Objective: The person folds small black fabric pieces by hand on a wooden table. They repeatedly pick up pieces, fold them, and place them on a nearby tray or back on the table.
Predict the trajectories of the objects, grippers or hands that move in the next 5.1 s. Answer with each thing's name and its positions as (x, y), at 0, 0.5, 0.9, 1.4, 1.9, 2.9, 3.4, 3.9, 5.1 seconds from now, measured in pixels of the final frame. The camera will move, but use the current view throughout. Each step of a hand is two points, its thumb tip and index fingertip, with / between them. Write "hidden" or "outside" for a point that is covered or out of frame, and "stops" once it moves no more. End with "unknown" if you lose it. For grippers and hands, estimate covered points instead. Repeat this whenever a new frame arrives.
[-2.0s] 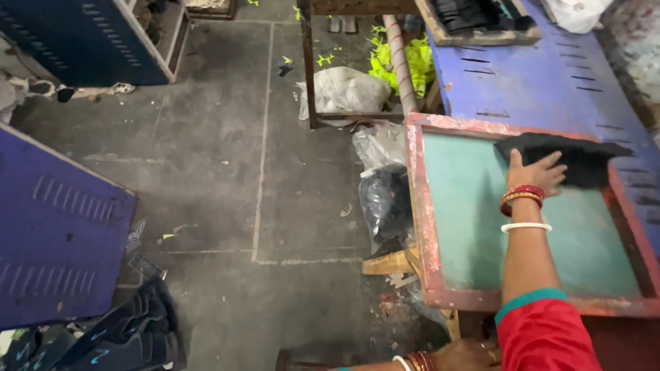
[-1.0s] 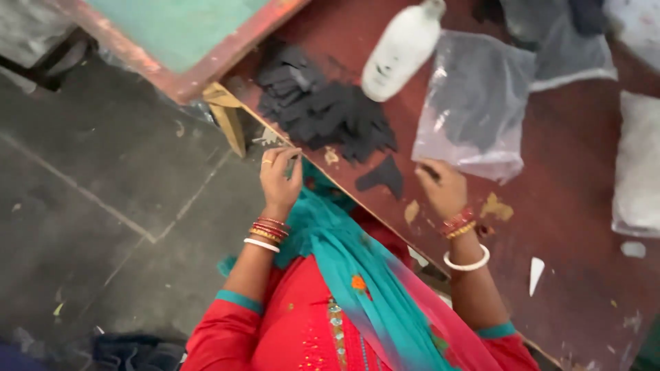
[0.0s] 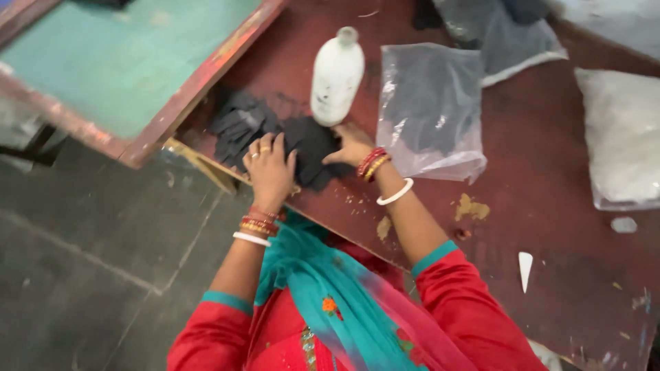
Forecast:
stack of black fabric pieces: (309, 149) (311, 157) (306, 160) (331, 158) (335, 164) (322, 159) (332, 183) (340, 185) (349, 178)
left hand: (296, 153)/(280, 133) (282, 142)/(265, 131) (303, 158)/(275, 141) (316, 179)/(317, 146) (324, 182)/(319, 133) (312, 153)/(298, 121) (329, 217)/(325, 183) (337, 202)/(325, 156) (346, 196)/(338, 160)
right hand: (323, 163)/(327, 122) (317, 171)/(327, 139) (310, 179)/(318, 142) (326, 180)/(344, 116) (332, 188)/(342, 133) (354, 160)/(351, 128) (342, 177)/(337, 140) (339, 202)/(353, 142) (350, 188)/(359, 149)

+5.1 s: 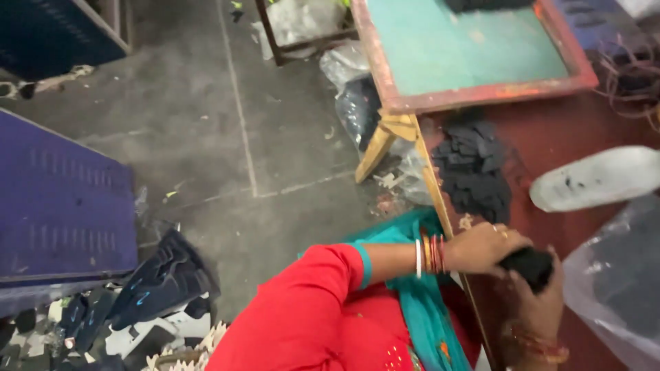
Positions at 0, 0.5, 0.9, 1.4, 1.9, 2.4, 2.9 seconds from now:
stack of black fabric pieces: (529, 267) (536, 238) (540, 251) (555, 280) (531, 273) (531, 274) (539, 280)
left hand: (506, 277)/(528, 245) (531, 259)/(516, 219) (526, 268)/(516, 223) (536, 293)/(553, 232) (522, 288)/(533, 255) (521, 288)/(532, 249) (559, 255)/(539, 193)
right hand: (510, 275)/(548, 254) (536, 269)/(537, 259) (529, 258)/(523, 252) (526, 286)/(537, 264) (513, 286)/(522, 265) (505, 286)/(518, 265) (513, 286)/(530, 267)

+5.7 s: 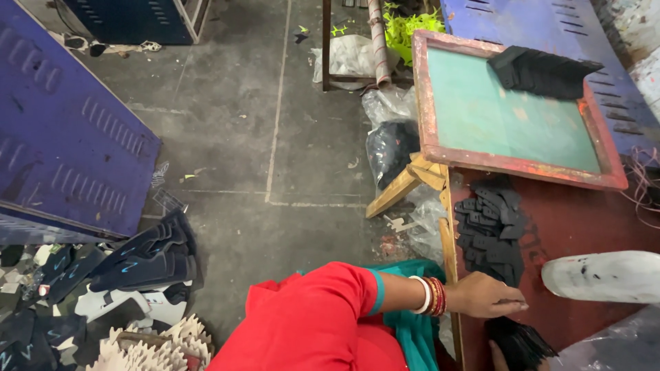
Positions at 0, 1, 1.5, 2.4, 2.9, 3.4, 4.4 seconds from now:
stack of black fabric pieces: (521, 343) (519, 342) (517, 342) (504, 352) (495, 247) (484, 84) (502, 80)
left hand: (520, 309)/(522, 305) (521, 308)/(528, 301) (540, 297)/(561, 264) (489, 356)/(511, 332) (425, 249)/(425, 227) (300, 289)/(297, 278) (510, 86)/(512, 60)
right hand: (497, 363)/(501, 346) (493, 345)/(507, 328) (491, 344)/(502, 327) (480, 358)/(498, 346) (481, 255)/(499, 243) (475, 96)/(496, 88) (479, 92)/(505, 85)

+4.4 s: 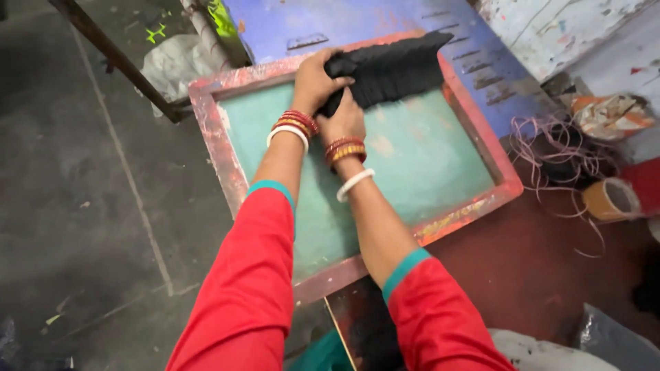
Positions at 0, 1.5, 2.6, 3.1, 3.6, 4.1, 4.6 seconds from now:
stack of black fabric pieces: (338, 80) (307, 94) stops
pile of black fabric pieces: (369, 328) (369, 328) (389, 328) (387, 322) (388, 314) (384, 317) (382, 318)
right hand: (319, 108)/(345, 85) (408, 336)/(406, 322) (422, 343)/(430, 335) (399, 338)/(428, 324) (398, 333)/(425, 320) (408, 332)/(429, 320) (397, 325)/(420, 315)

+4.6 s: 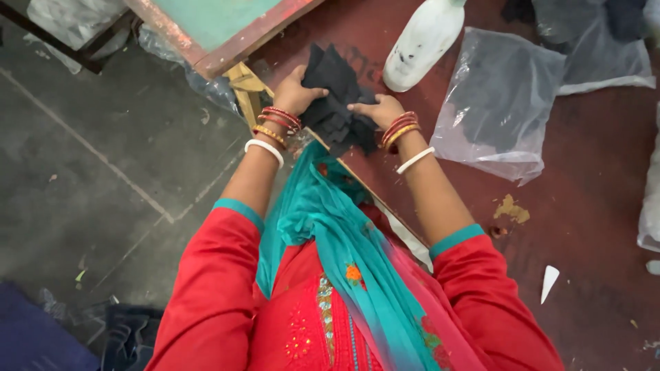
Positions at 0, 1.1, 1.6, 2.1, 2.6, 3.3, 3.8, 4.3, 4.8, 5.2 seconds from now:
pile of black fabric pieces: (335, 100) (340, 96) (330, 89) (337, 96) (339, 95) (350, 95) (362, 110) (397, 132) (369, 120) (384, 119)
left hand: (325, 95)/(312, 73) (328, 87)/(311, 71) (325, 86)/(311, 72) (331, 80)/(315, 69) (324, 90)/(317, 67) (331, 88)/(316, 68) (341, 98)/(326, 83) (355, 105)/(322, 71) (374, 133)/(370, 117) (377, 128)/(384, 117)
right hand: (352, 107)/(373, 103) (359, 153)/(349, 142) (354, 124)/(350, 109) (349, 115)/(372, 86) (350, 119)/(369, 83) (360, 110)/(361, 95) (382, 123)/(383, 118) (410, 131)/(409, 119) (397, 128)/(401, 106) (380, 136)/(384, 120)

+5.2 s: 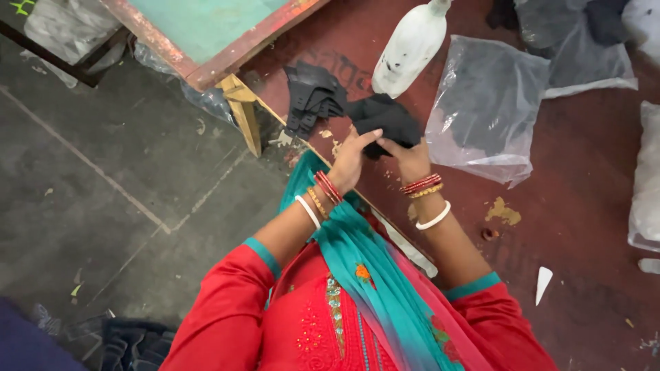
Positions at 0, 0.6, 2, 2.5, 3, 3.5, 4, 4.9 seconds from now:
pile of black fabric pieces: (384, 124) (368, 133) (383, 151) (380, 148) (377, 151) (350, 92) (338, 84) (336, 85)
left hand: (376, 133)/(383, 121) (351, 145)/(338, 100) (374, 162)/(370, 135) (374, 161)/(376, 122) (371, 154)/(374, 128) (331, 109)/(283, 70) (322, 108)/(294, 83) (328, 73)/(307, 90)
right hand: (380, 140)/(383, 124) (377, 153)/(380, 132) (394, 160)/(413, 120) (380, 167)/(388, 140) (373, 166)/(379, 142) (350, 99)/(351, 89) (352, 86)/(354, 93) (339, 87)/(335, 90)

